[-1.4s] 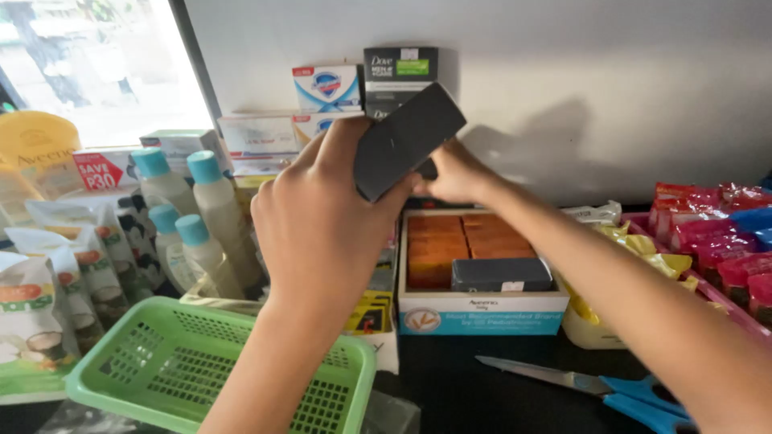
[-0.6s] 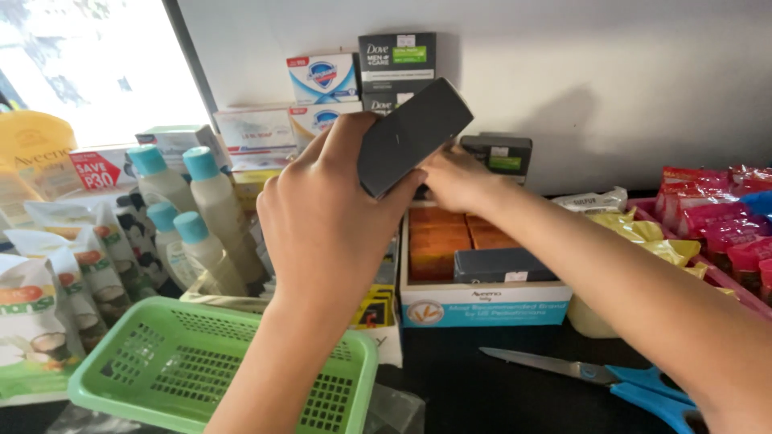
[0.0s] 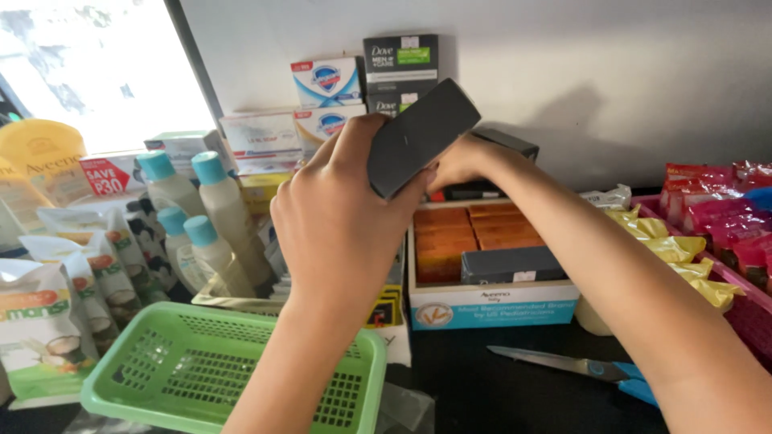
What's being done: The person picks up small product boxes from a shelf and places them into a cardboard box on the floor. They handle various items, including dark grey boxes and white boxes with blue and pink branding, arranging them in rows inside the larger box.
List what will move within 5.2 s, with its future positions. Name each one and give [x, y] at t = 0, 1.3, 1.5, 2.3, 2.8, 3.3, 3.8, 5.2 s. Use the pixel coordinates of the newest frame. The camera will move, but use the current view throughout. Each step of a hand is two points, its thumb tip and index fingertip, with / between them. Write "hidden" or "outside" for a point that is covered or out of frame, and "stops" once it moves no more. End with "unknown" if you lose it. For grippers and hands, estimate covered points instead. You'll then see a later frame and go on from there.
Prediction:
dark grey Dove soap box with red label: [423, 136] outside outside outside outside outside outside outside
dark grey Dove soap box with red label: [464, 189] outside outside outside stops
left hand: [423, 168]/[384, 123] outside outside outside outside outside outside outside
right hand: [431, 192]/[414, 169] outside outside outside outside outside outside outside

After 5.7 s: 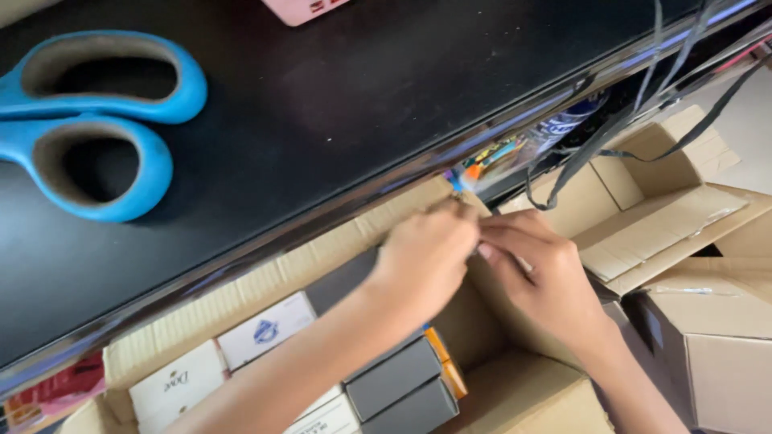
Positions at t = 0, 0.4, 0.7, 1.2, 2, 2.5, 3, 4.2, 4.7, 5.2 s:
dark grey Dove soap box with red label: [473, 251] [470, 245] [468, 241] [463, 235] hidden hidden [454, 251] [466, 293] [398, 254] hidden
left hand: [450, 249]/[460, 228] [452, 249]/[459, 237] [447, 257]/[450, 256] [433, 261]/[447, 217] [447, 253]/[447, 256] [413, 277]/[450, 235] [432, 256]/[434, 255] [449, 299]/[456, 300] [449, 272]/[442, 271] [456, 229]/[446, 235]
right hand: [487, 252]/[481, 235] [492, 241]/[488, 232] [495, 246]/[488, 237] [487, 251]/[483, 240] [483, 253]/[479, 244] [483, 258]/[480, 244] [493, 262]/[492, 250] [496, 258]/[496, 252] [492, 260]/[491, 254] [471, 262]/[468, 255]

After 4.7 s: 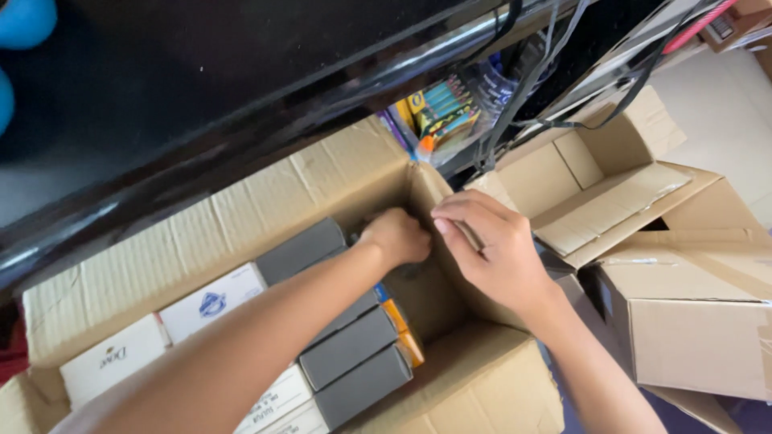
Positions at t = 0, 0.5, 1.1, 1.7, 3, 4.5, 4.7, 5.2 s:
left hand: [412, 248]/[405, 248] [419, 208]/[411, 215] [308, 287]/[305, 274] unknown
right hand: [443, 222]/[441, 216] [422, 224]/[419, 216] [420, 252]/[412, 237] unknown

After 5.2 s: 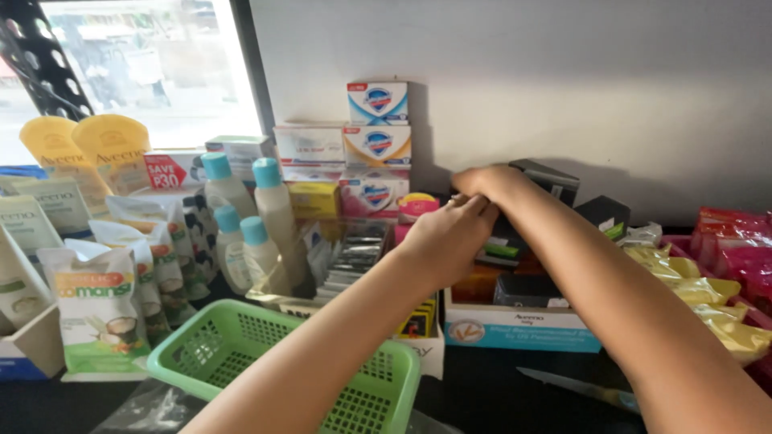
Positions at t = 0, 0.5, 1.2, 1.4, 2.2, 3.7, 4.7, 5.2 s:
dark grey Dove soap box with green label: [501, 245] [509, 233] outside outside outside outside outside outside
dark grey Dove soap box with red label: hidden [540, 132] outside outside hidden hidden outside outside
left hand: [469, 249]/[484, 217] [474, 241]/[493, 202] outside outside outside outside outside outside
right hand: [463, 197]/[463, 190] [573, 127]/[580, 99] outside outside outside outside outside outside

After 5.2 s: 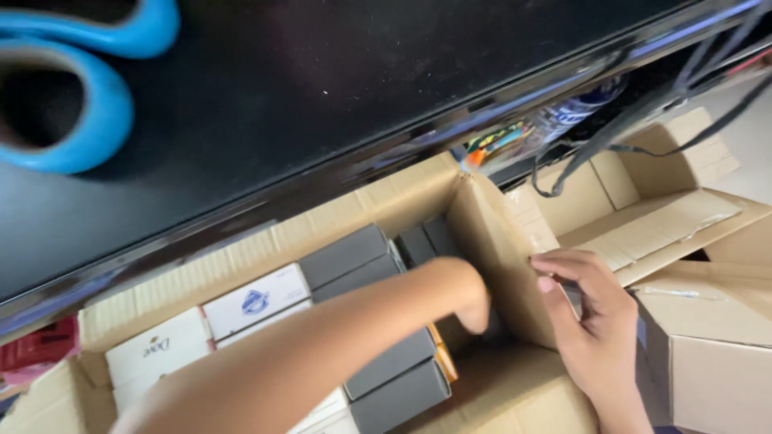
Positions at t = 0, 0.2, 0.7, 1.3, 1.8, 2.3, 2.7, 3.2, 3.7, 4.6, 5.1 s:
dark grey Dove soap box with green label: hidden hidden hidden outside hidden [320, 157] [448, 304] stops
dark grey Dove soap box with green label: [492, 319] hidden hidden hidden hidden hidden hidden [460, 292] stops
dark grey Dove soap box with price sticker: outside outside outside outside hidden outside [338, 286] [372, 268] [463, 211] [444, 206] [435, 222]
left hand: [478, 314]/[471, 303] [455, 299]/[439, 289] outside outside unknown
right hand: [545, 281]/[540, 266] [511, 305]/[509, 272] [264, 276]/[242, 222] unknown

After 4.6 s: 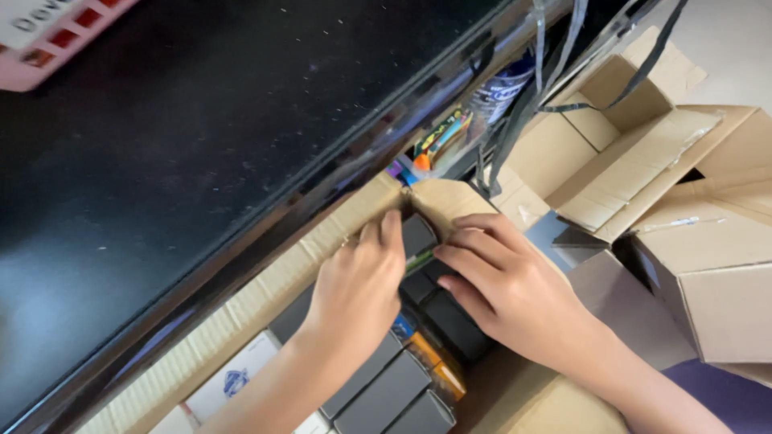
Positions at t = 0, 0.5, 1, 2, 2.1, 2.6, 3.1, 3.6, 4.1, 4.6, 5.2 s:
dark grey Dove soap box with green label: hidden hidden hidden hidden hidden hidden outside hidden [415, 314] [384, 259] hidden
dark grey Dove soap box with green label: hidden hidden hidden hidden hidden hidden hidden hidden outside [341, 314] [468, 286]
left hand: [377, 276]/[388, 239] [399, 268]/[399, 266] [412, 294]/[402, 280] unknown
right hand: [444, 287]/[438, 254] [443, 282]/[437, 253] [456, 268]/[447, 254] unknown

